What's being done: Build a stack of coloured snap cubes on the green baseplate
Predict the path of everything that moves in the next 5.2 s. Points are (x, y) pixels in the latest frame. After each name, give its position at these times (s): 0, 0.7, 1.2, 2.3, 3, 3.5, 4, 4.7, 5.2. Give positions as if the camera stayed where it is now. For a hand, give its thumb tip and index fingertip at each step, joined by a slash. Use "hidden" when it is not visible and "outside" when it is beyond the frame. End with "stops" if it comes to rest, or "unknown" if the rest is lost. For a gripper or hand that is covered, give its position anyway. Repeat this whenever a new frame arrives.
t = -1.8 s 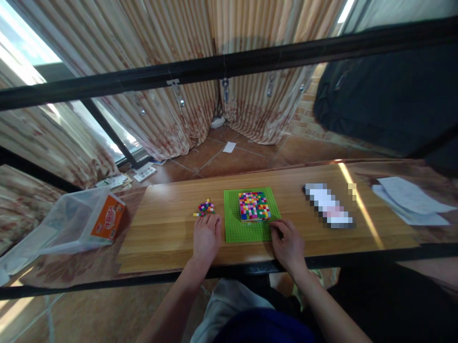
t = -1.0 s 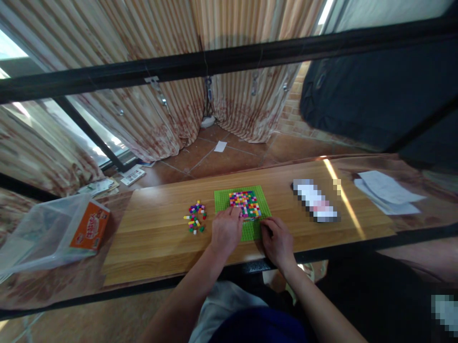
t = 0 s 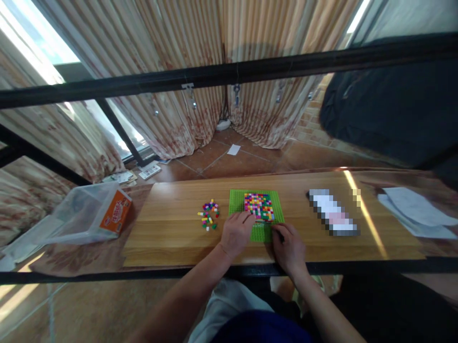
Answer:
left hand: (255, 222)/(256, 219) (218, 214)/(219, 210) (242, 215)/(244, 216) (251, 214)/(253, 217) (251, 215)/(253, 214) (246, 220)/(252, 215) (246, 221)/(252, 214) (240, 224)/(241, 218) (246, 222)/(245, 220)

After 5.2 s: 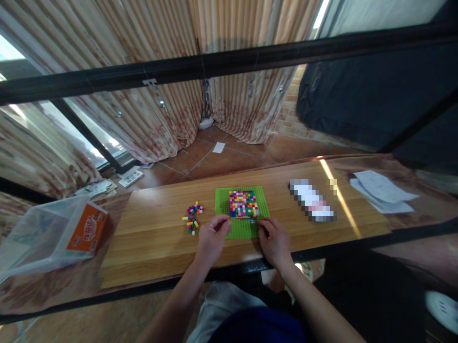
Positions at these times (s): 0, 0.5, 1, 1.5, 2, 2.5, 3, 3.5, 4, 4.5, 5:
left hand: (231, 222)/(231, 221) (237, 215)/(238, 217) (238, 212)/(235, 212) (228, 218)/(229, 221) (200, 232)/(205, 231) (210, 220)/(214, 220) (233, 214)/(236, 213) (233, 212)/(235, 214) (232, 218)/(235, 210) (233, 220)/(237, 210) (199, 232)/(202, 223)

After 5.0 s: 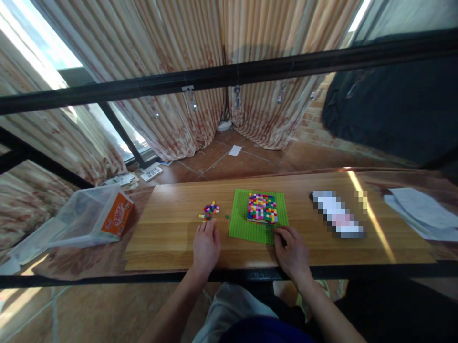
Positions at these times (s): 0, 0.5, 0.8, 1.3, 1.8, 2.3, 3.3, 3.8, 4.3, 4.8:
green snap cube: (227, 216) (230, 219) (232, 220) (244, 219) hidden hidden hidden hidden hidden hidden
left hand: (214, 230)/(217, 222) (228, 218)/(229, 220) (236, 220)/(240, 221) (250, 218)/(254, 217) (251, 217)/(251, 215) (241, 223)/(243, 223) (223, 223)/(227, 225) (223, 219)/(226, 218) (219, 217)/(222, 215) (213, 217)/(217, 211)

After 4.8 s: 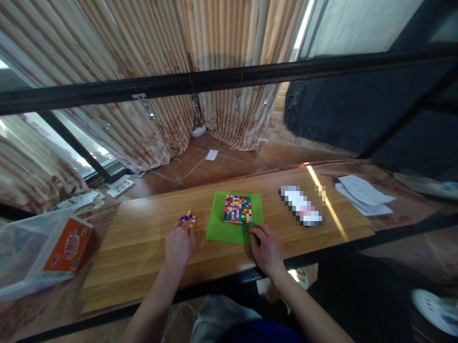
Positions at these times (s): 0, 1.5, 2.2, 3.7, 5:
left hand: (189, 228)/(193, 221) (229, 216)/(226, 213) (229, 213)/(226, 214) (224, 220)/(228, 220) (222, 219)/(225, 214)

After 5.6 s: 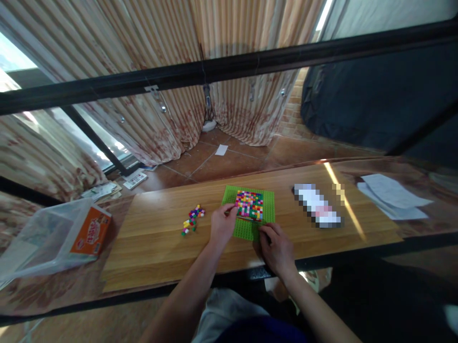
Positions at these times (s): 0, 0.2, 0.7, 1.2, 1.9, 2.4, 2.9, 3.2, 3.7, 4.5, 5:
green baseplate with cube stack: (248, 212) (249, 212) (251, 215) (243, 218) stops
pile of loose coloured snap cubes: (192, 219) (192, 219) (192, 219) (192, 219) (196, 215) (197, 217) hidden hidden hidden hidden (182, 224)
pink snap cube: hidden hidden hidden hidden hidden hidden (202, 218) (213, 213) (244, 196) hidden hidden
left hand: (236, 207)/(238, 206) (237, 207)/(238, 205) (235, 202)/(238, 206) (227, 204)/(229, 199) (204, 230)/(192, 205) (199, 222)/(204, 216) (199, 222)/(203, 222) (199, 221)/(201, 222) (199, 220)/(201, 221) (200, 219)/(202, 220) (204, 219)/(209, 216)
right hand: (262, 232)/(258, 231) (261, 233)/(256, 233) (249, 243)/(242, 238) (223, 252)/(215, 247) (209, 215)/(203, 212) (205, 216)/(203, 218) (204, 217)/(201, 220) (215, 215)/(210, 214) (246, 197)/(243, 198) (229, 203)/(228, 202) (229, 203)/(224, 202)

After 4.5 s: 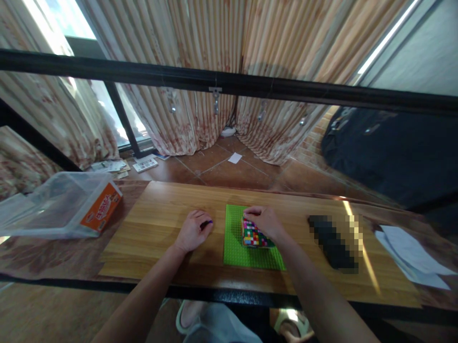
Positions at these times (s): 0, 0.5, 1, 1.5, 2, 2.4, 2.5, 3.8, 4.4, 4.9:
purple snap cube: (211, 223) (221, 222) (237, 231) (251, 218) hidden hidden hidden hidden hidden hidden
yellow snap cube: hidden hidden hidden hidden hidden hidden hidden (245, 230) (257, 215) hidden
left hand: (211, 224)/(213, 225) (220, 226)/(225, 223) (239, 232)/(245, 239) (230, 237)/(231, 246) (197, 229)/(200, 223) (197, 229)/(201, 223) (197, 229)/(202, 223) (246, 228)/(244, 230) (209, 217)/(210, 215) (195, 216)/(202, 217)
right hand: (244, 215)/(242, 214) (251, 217)/(244, 214) (242, 235)/(234, 228) (255, 225)/(248, 222) (250, 214)/(246, 214) (248, 214)/(245, 218) (249, 215)/(244, 218) (247, 236)/(244, 228) (259, 215)/(255, 217) (251, 214)/(248, 216)

